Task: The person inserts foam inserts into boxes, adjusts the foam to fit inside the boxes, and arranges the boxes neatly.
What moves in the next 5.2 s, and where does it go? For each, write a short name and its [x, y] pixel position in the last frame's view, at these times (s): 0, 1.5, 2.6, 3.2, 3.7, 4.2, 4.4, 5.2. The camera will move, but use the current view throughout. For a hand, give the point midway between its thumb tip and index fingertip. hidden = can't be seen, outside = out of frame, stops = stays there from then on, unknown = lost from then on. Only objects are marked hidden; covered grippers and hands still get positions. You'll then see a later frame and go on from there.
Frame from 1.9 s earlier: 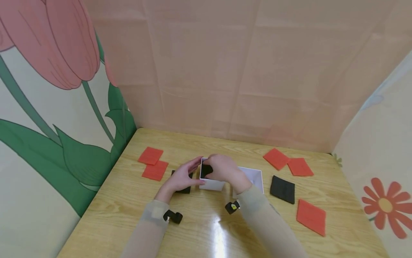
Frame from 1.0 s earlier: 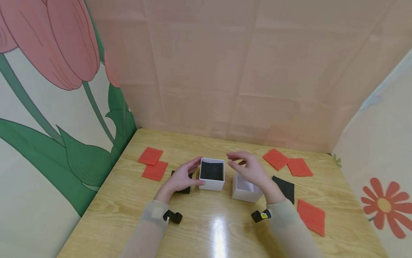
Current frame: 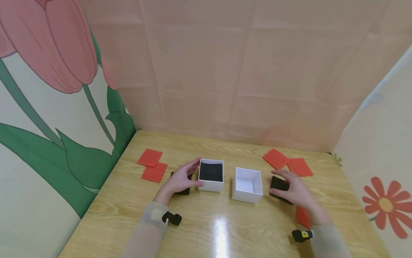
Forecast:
black square foam insert: [281, 188] [283, 189] [282, 189] [282, 188] [281, 187] [279, 180] [279, 178] [270, 172]
right hand: [278, 181] [289, 192] [288, 192] [288, 190] [287, 189] [285, 182] [285, 179] [276, 172]

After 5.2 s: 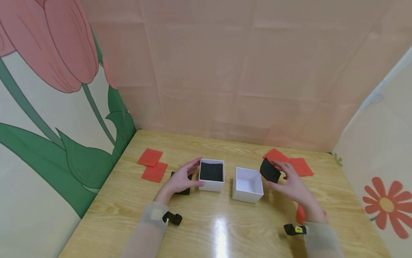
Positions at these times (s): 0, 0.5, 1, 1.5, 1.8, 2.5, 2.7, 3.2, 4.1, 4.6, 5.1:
black square foam insert: [270, 171] [264, 170] [255, 169] [246, 168] [239, 168] [223, 170] [219, 171] [215, 168] [212, 168] stops
right hand: [276, 172] [269, 170] [261, 170] [252, 170] [245, 170] [229, 171] [226, 172] [220, 169] [217, 167] [217, 169] [218, 171]

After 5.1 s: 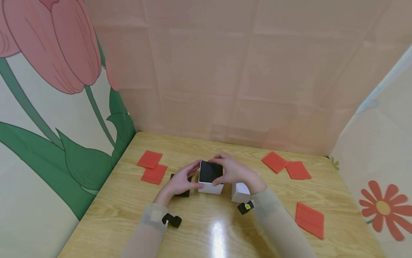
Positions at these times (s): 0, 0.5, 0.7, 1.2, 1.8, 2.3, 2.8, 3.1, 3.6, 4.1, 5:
right hand: [217, 173] [215, 169] [211, 170] [209, 171] [210, 171] [210, 172] [210, 173] [211, 173] [223, 174] [223, 176] [211, 174]

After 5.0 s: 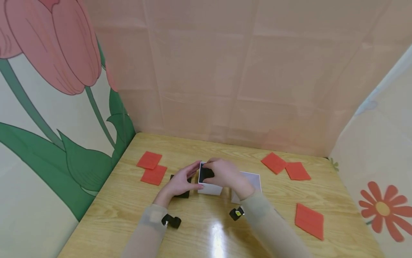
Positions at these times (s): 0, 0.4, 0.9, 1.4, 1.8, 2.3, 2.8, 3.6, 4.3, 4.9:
right hand: [210, 175] [211, 176] [211, 176] [214, 171] [221, 168] [226, 172] unknown

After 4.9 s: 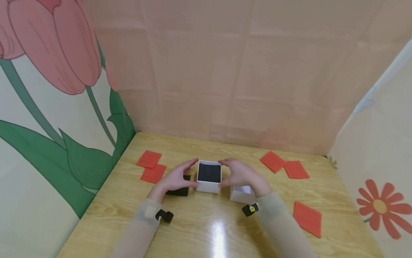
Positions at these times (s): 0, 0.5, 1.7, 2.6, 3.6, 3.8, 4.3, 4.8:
black square foam insert: [179, 188] [179, 188] [181, 186] [181, 185] [181, 178] [181, 174] [190, 172] [202, 171]
left hand: [206, 171] [193, 178] [191, 185] [190, 185] [190, 178] [191, 175] [201, 173] [213, 173]

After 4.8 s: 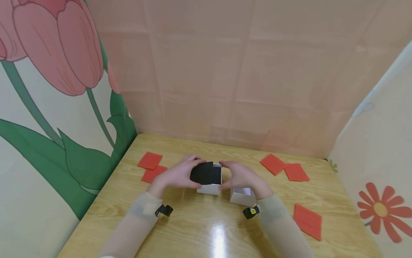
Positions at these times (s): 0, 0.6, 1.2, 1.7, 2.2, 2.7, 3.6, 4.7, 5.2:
black square foam insert: [202, 173] [207, 174] stops

